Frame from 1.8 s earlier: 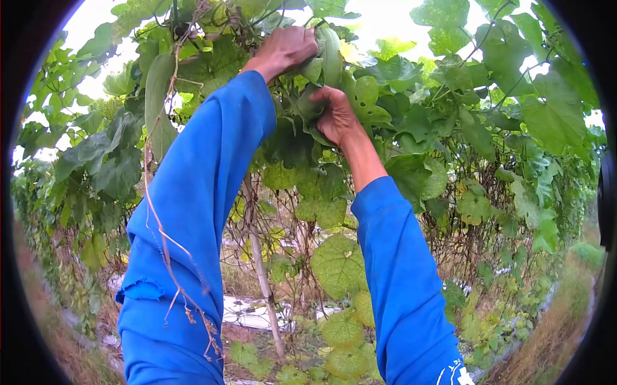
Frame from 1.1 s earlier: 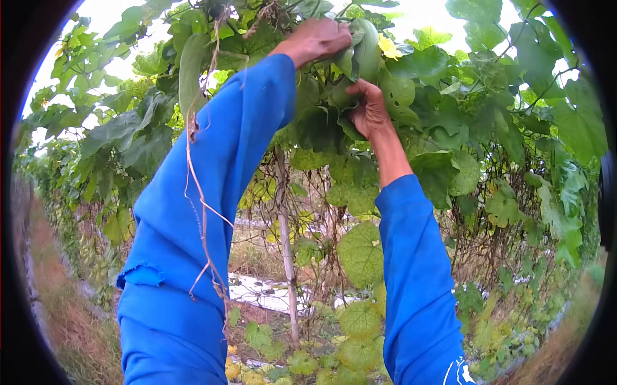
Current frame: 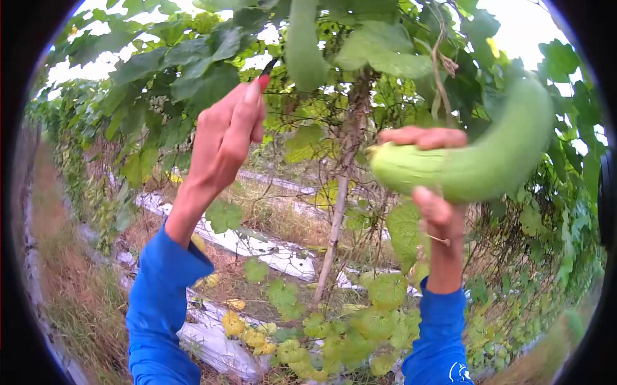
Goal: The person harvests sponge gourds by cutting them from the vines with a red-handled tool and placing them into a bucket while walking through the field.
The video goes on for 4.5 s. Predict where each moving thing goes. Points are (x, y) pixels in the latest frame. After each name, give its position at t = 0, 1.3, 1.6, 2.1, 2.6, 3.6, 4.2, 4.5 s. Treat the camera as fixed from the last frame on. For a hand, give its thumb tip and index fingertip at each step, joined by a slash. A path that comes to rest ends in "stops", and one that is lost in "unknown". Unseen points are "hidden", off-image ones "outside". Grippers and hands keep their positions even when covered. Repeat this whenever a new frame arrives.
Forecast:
red-handled knife: (264, 79) hidden hidden hidden hidden (237, 334) outside outside
curved green sponge gourd: (477, 168) (413, 60) (422, 71) (421, 71) (413, 76) (355, 298) (398, 380) outside
long green sponge gourd: (303, 43) (373, 61) (385, 69) (386, 70) (378, 71) (330, 300) (423, 381) outside
left hand: (256, 83)/(259, 118) outside/(319, 18) (350, 4)/(332, 24) (338, 11)/(332, 34) (350, 7)/(345, 26) (231, 324)/(241, 337) outside outside
right hand: (401, 189)/(410, 138) (437, 64)/(396, 61) (450, 76)/(409, 73) (451, 77)/(411, 71) (439, 78)/(408, 74) (358, 302)/(342, 306) outside outside

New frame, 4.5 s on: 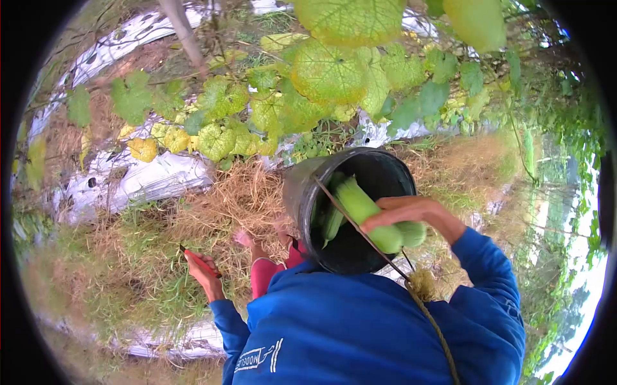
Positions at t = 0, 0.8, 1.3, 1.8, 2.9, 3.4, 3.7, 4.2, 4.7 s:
red-handled knife: (200, 262) (170, 312) (154, 343) (100, 363) hidden hidden hidden hidden hidden

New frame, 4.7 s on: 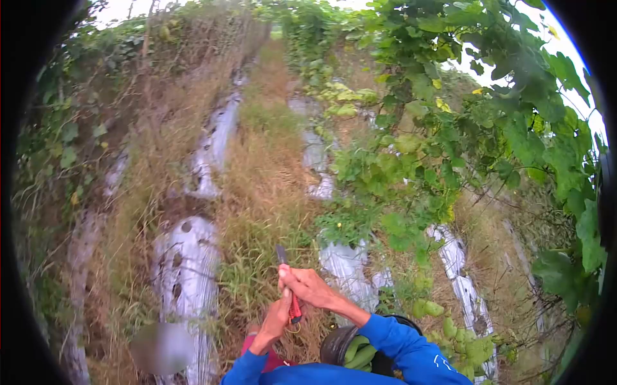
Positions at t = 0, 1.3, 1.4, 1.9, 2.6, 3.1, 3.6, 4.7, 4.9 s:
red-handled knife: (290, 292) (255, 124) (253, 118) (243, 107) (248, 86) (256, 72) (257, 65) (264, 55) (263, 57)
left hand: (284, 290)/(303, 310) (256, 121)/(257, 124) (254, 115)/(255, 117) (244, 104)/(246, 107) (249, 84)/(251, 87) (256, 70)/(258, 73) (257, 64)/(259, 66) (264, 54)/(265, 55) (263, 56)/(264, 57)
right hand: (286, 271)/(287, 288) (305, 102)/(305, 109) (311, 102)/(313, 109) (302, 104)/(306, 110) (292, 86)/(293, 89) (288, 75)/(289, 78) (288, 66)/(290, 69) (284, 57)/(283, 59) (284, 57)/(283, 59)

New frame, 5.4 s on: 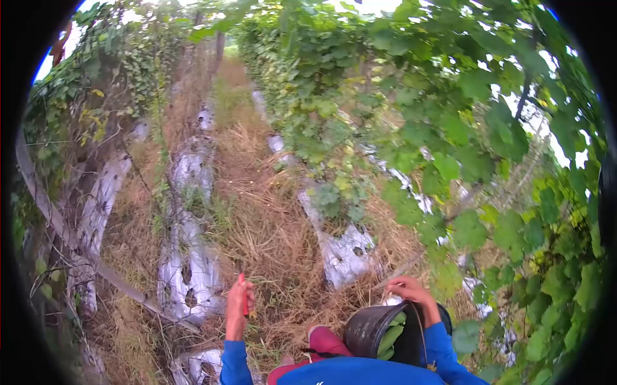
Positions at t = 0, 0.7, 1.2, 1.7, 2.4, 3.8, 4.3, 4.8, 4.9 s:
red-handled knife: (244, 292) (253, 213) (230, 169) (200, 137) (207, 135) (240, 90) (236, 89) stops
left hand: (241, 283)/(249, 288) (254, 213)/(258, 218) (235, 166)/(236, 173) (203, 134)/(203, 139) (210, 131)/(210, 135) (243, 89)/(241, 91) (238, 88)/(237, 90) stops
right hand: (396, 284)/(394, 285) (347, 202)/(345, 205) (299, 164)/(298, 169) (253, 131)/(254, 136) (243, 119)/(243, 122) (279, 47)/(278, 47) (280, 52)/(272, 55) (268, 56)/(266, 60) (266, 57)/(265, 60)

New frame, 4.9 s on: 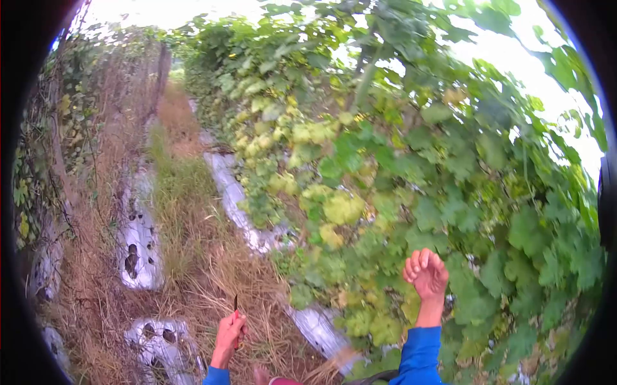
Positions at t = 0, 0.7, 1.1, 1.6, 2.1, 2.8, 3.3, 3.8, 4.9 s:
red-handled knife: (236, 318) (170, 254) (155, 197) (163, 172) (166, 150) (168, 120) (163, 117) (165, 111) (176, 102)
left hand: (245, 315)/(246, 324) (173, 245)/(176, 252) (159, 192)/(160, 198) (166, 168)/(167, 172) (168, 147)/(168, 150) (170, 118)/(169, 120) (164, 115)/(164, 117) (167, 110)/(167, 111) (176, 101)/(176, 102)
right hand: (440, 254)/(426, 265) (249, 158)/(248, 166) (209, 143)/(209, 148) (208, 135)/(208, 138) (196, 118)/(196, 121) (185, 109)/(185, 111) (181, 107)/(180, 109) (177, 102)/(176, 104) (186, 97)/(185, 98)

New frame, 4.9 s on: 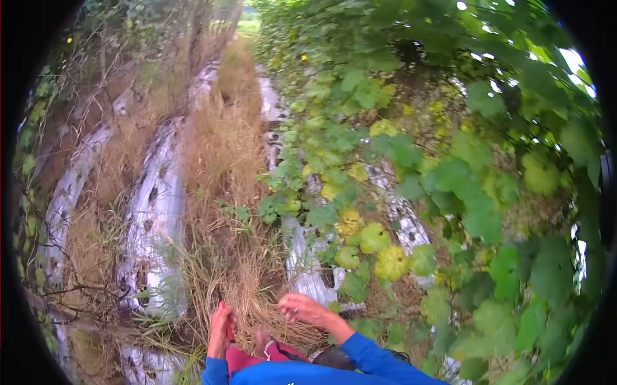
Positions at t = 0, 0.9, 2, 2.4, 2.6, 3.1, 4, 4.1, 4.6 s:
red-handled knife: (227, 320) (182, 150) (226, 88) (222, 92) (226, 75) (236, 65) (231, 60) (230, 57) (234, 46)
left hand: (227, 306)/(230, 313) (182, 139)/(188, 146) (223, 84)/(227, 88) (218, 88)/(222, 91) (223, 71)/(226, 75) (235, 63)/(237, 65) (230, 58)/(233, 60) (229, 55)/(231, 57) (234, 45)/(236, 46)
right hand: (285, 302)/(282, 305) (235, 140)/(233, 143) (257, 83)/(255, 84) (253, 81)/(253, 82) (258, 72)/(257, 73) (253, 64)/(252, 65) (251, 53)/(250, 54) (250, 51)/(250, 52) (244, 46)/(243, 46)

